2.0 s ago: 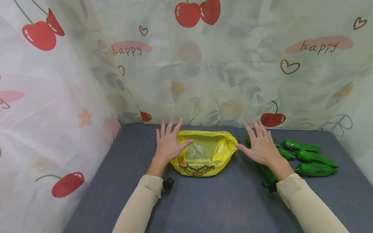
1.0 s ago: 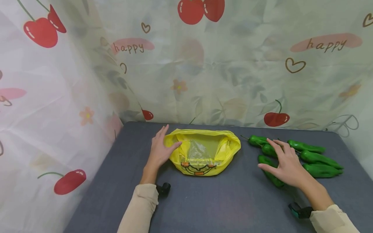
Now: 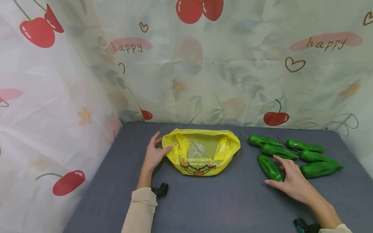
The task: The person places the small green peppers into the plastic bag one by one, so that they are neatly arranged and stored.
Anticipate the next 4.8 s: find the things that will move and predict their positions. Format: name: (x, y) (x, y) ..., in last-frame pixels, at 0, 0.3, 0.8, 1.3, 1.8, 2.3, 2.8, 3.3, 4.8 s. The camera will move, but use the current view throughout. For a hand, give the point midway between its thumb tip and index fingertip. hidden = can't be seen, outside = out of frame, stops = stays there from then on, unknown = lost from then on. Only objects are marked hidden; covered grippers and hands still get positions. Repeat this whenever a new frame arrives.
green pepper: (270, 168) (270, 168) (270, 167) (266, 161) (259, 153) (251, 143) (241, 136) (232, 132) (203, 127)
right hand: (266, 165) (264, 166) (264, 166) (262, 159) (257, 152) (251, 143) (242, 137) (234, 133) (206, 127)

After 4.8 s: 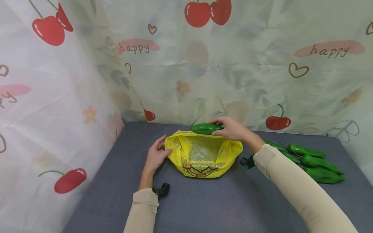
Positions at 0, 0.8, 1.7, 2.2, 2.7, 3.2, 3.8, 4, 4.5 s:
green pepper: (207, 129) (191, 133) (195, 145) stops
right hand: (210, 129) (196, 133) (193, 135) (191, 130) (194, 129) unknown

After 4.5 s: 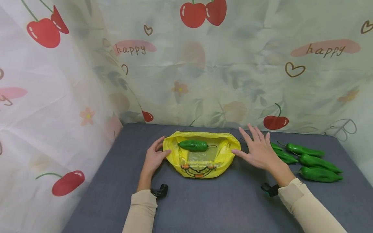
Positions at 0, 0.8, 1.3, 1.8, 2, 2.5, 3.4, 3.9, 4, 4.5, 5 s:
green pepper: (283, 157) (283, 157) (283, 157) (283, 157) (275, 154) (271, 155) (270, 153) (270, 143) (269, 141) (260, 134) (246, 128)

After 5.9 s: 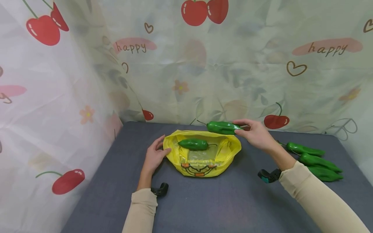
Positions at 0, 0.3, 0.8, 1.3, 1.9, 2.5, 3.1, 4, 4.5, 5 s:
green pepper: (224, 127) (218, 130) (208, 134) (202, 139) (194, 142) (190, 145) (196, 154) stops
right hand: (231, 126) (226, 128) (217, 131) (209, 135) (199, 138) (197, 140) (197, 141) (193, 132) unknown

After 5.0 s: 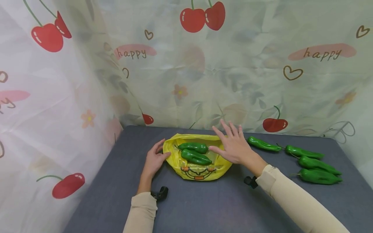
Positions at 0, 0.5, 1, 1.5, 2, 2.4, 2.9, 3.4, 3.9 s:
green pepper: (263, 145) (263, 145) (263, 145) (263, 145) (263, 145) (263, 145) (259, 142) (258, 141) (255, 135)

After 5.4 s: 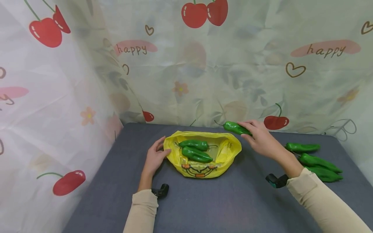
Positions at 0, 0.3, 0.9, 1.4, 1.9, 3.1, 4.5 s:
green pepper: (238, 129) (231, 130) (217, 139) (207, 144) (198, 148) (189, 155) (197, 161)
right hand: (238, 130) (232, 130) (217, 138) (209, 142) (201, 146) (192, 152) (200, 136)

